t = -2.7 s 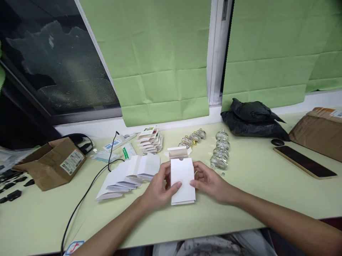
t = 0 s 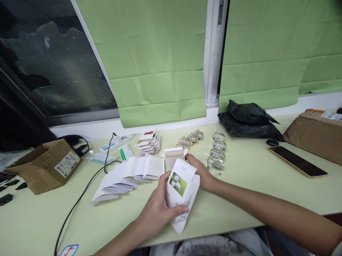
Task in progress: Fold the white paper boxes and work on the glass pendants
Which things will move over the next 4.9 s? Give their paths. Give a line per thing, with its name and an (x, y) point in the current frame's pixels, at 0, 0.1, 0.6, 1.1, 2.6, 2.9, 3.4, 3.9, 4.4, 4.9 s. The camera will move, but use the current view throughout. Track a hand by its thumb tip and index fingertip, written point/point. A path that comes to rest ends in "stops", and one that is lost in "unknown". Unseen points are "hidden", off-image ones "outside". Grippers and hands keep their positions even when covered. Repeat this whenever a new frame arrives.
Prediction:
white paper box with green flower picture: (182, 192) (183, 192) (177, 181) (189, 174) (191, 173) (193, 183) (192, 190) (194, 191) (196, 184) (196, 186)
left hand: (186, 206)/(173, 173) (185, 204)/(176, 174) (178, 182)/(174, 169) (185, 179)/(178, 161) (187, 188)/(186, 168) (186, 206)/(192, 187) (177, 196)/(183, 187) (175, 155)/(179, 142) (177, 152)/(177, 143) (175, 161)/(179, 155)
right hand: (182, 170)/(182, 163) (181, 168)/(181, 162) (189, 169)/(184, 159) (198, 175)/(193, 169) (201, 184)/(196, 163) (210, 204)/(200, 186) (207, 203)/(199, 179) (210, 203)/(200, 187) (209, 194)/(200, 182) (210, 196)/(201, 184)

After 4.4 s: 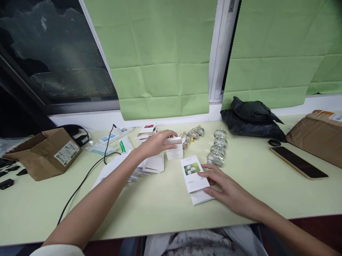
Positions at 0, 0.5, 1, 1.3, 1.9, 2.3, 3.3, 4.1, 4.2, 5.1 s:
white paper box with green flower picture: (196, 178) (195, 181) (195, 180) (195, 181) (195, 178) (194, 177) (193, 173) stops
left hand: (177, 146)/(177, 138) (176, 156)/(180, 149) (190, 197)/(196, 193) (190, 199)/(196, 194) (196, 208)/(197, 193) (193, 203)/(195, 192) (190, 197)/(198, 186) (191, 197)/(198, 180) (191, 196)/(197, 178) (189, 191)/(200, 180)
right hand: (207, 189)/(199, 177) (208, 191)/(199, 179) (213, 195)/(206, 193) (213, 205)/(210, 203) (210, 201)/(204, 198) (210, 196)/(204, 197) (206, 193)/(199, 194) (205, 194)/(203, 187) (206, 194)/(204, 191) (204, 189)/(200, 186)

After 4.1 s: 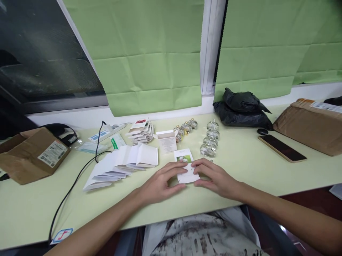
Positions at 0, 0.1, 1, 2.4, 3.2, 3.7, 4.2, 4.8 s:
white paper box with green flower picture: (186, 166) (185, 166) (185, 164) (183, 163) (178, 160) stops
left hand: (184, 187)/(190, 171) (184, 186)/(190, 170) (182, 182)/(192, 171) (182, 174)/(173, 149) (186, 175)/(175, 152) (183, 173)/(171, 157) (179, 173)/(176, 156) (179, 174)/(177, 157)
right hand: (197, 184)/(196, 177) (199, 184)/(196, 181) (197, 179)/(193, 176) (196, 177)/(194, 161) (188, 175)/(185, 154) (189, 173)/(185, 152) (188, 166)/(185, 149) (188, 167)/(186, 152)

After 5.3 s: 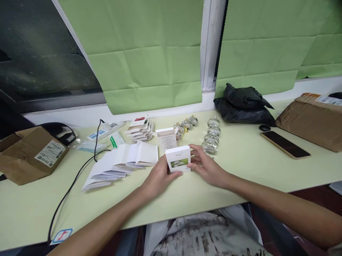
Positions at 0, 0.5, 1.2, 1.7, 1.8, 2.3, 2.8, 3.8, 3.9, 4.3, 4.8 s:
plain white paper box insert: (148, 154) (148, 154) (148, 154) (148, 154) (148, 154) (148, 154) (148, 154) (150, 154) (151, 154) (137, 143) (178, 166)
white paper box with green flower picture: (178, 159) (182, 157) (180, 152) (176, 153) (177, 153) (177, 154) (177, 153) (177, 145) stops
left hand: (179, 171)/(177, 154) (189, 178)/(176, 151) (175, 165)/(168, 146) (173, 164)/(171, 147) (173, 163)/(170, 147) (171, 159)/(168, 155) (175, 161)/(164, 142) (151, 153)/(143, 148) (150, 153)/(143, 147) (135, 139)/(126, 132) (173, 171)/(166, 154)
right hand: (189, 164)/(187, 148) (186, 172)/(187, 153) (192, 155)/(185, 146) (189, 155)/(187, 147) (190, 154)/(188, 149) (189, 154)/(189, 150) (188, 152)/(190, 140) (194, 158)/(198, 145) (194, 158)/(198, 145) (194, 157)/(198, 145) (192, 177)/(186, 162)

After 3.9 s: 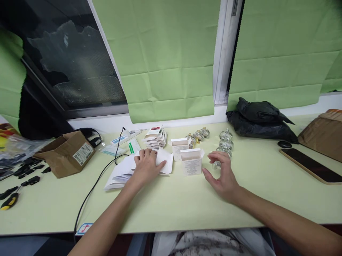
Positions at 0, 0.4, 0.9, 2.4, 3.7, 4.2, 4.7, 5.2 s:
plain white paper box insert: (164, 161) (153, 150) (191, 175) (196, 179) (196, 174) (198, 175) (204, 156) (195, 145)
left hand: (163, 160)/(157, 154) (152, 146)/(145, 139) (186, 179)/(179, 162) (190, 194)/(191, 171) (191, 196)/(188, 163) (190, 197)/(188, 167) (182, 164)/(185, 158) (185, 163)/(182, 152)
right hand: (206, 169)/(210, 156) (206, 168)/(211, 156) (204, 188)/(198, 172) (206, 194)/(201, 178) (206, 190)/(206, 163) (208, 185)/(207, 165) (212, 167)/(220, 146) (204, 153)/(203, 136)

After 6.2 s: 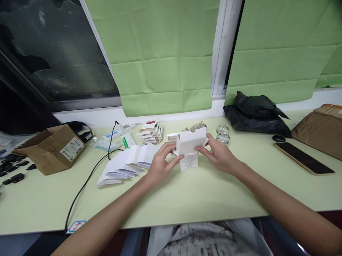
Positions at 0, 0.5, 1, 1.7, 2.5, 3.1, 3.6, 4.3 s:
plain white paper box insert: (191, 141) (191, 139) (189, 138) (188, 139) (188, 141) (187, 148) stops
left hand: (181, 156)/(182, 148) (181, 155)/(180, 146) (181, 156)/(180, 147) (180, 156)/(176, 144) (179, 155)/(174, 138) (178, 157)/(179, 150) (178, 157)/(180, 152) (178, 157)/(180, 153)
right hand: (197, 148)/(195, 140) (200, 149)/(194, 140) (200, 146)/(196, 144) (201, 143)/(196, 130) (200, 142)/(195, 137) (200, 151)/(196, 150) (199, 152)/(197, 148) (200, 153)/(195, 146)

